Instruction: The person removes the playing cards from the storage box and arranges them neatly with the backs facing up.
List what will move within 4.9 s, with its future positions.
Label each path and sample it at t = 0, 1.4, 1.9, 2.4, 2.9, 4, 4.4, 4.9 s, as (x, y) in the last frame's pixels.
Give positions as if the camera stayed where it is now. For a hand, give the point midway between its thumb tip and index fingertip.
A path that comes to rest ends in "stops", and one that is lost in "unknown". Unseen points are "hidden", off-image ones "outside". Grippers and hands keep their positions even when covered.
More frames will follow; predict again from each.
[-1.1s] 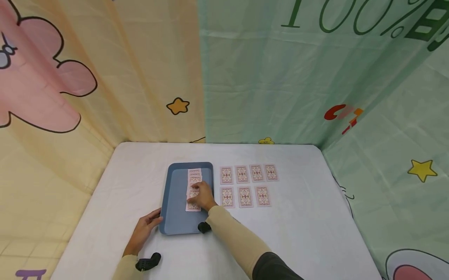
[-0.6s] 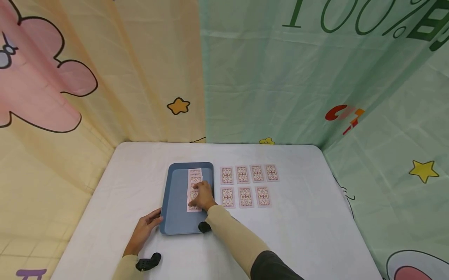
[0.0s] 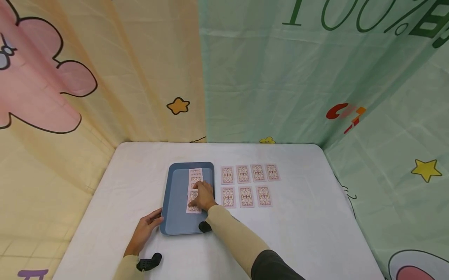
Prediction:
red-backed playing card: (194, 203) (211, 190) (242, 185) (266, 188) (281, 193) stops
right hand: (188, 198) (206, 180) (238, 175) (264, 178) (278, 183) (281, 182) (256, 177) (212, 180)

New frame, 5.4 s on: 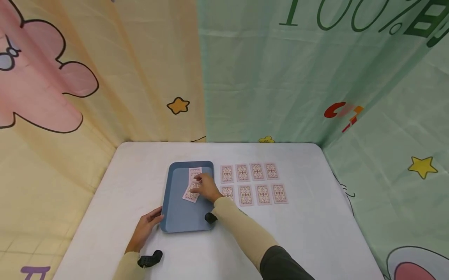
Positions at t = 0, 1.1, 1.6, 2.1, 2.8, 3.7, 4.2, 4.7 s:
red-backed playing card: (192, 192) (190, 192) (190, 191) (190, 190) (203, 186) (253, 181) (281, 185) (295, 191)
right hand: (190, 186) (190, 188) (189, 185) (189, 182) (200, 178) (251, 172) (281, 176) (294, 182)

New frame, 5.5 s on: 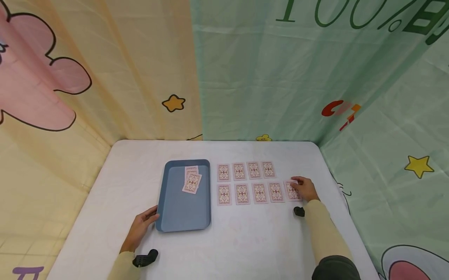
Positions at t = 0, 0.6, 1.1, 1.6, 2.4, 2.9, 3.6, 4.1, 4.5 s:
red-backed playing card: (192, 183) (192, 183) (192, 183) (192, 183) (190, 183) (190, 184) (188, 188) stops
right hand: (291, 182) (286, 176) (234, 170) (196, 175) (188, 178) (188, 181) (186, 184) stops

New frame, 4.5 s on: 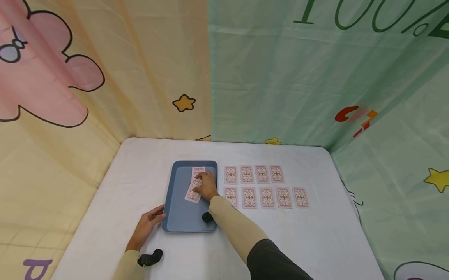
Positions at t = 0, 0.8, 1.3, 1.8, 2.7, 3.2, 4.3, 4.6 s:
red-backed playing card: (194, 191) (197, 189) (223, 182) (263, 174) (294, 174) stops
right hand: (192, 185) (193, 180) (218, 172) (262, 165) (293, 166) (294, 165) (242, 162) (223, 166)

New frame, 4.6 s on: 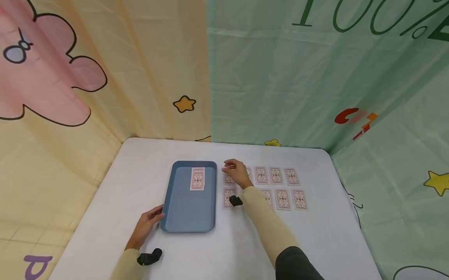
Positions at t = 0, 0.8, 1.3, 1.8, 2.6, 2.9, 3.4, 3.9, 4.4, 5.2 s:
red-backed playing card: (197, 181) (196, 182) (196, 182) (195, 185) (195, 187) (200, 188) (219, 195) (233, 214) (229, 223) (229, 225)
right hand: (222, 166) (191, 176) (194, 178) (193, 180) (193, 177) (199, 178) (217, 185) (230, 205) (227, 213) (228, 213)

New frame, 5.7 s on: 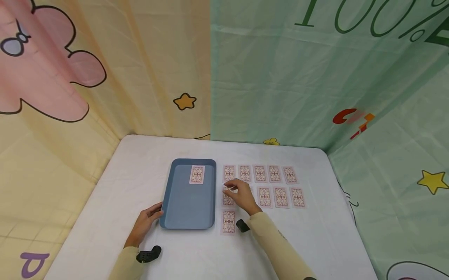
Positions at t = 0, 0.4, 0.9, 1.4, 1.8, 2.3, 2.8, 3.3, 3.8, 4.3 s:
red-backed playing card: (197, 174) (197, 174) (197, 175) (196, 175) (195, 180) (193, 180) (193, 179) (196, 180) (225, 190) (249, 213)
right hand: (222, 189) (201, 175) (195, 170) (194, 173) (194, 176) (192, 179) (192, 174) (195, 172) (222, 180) (245, 204)

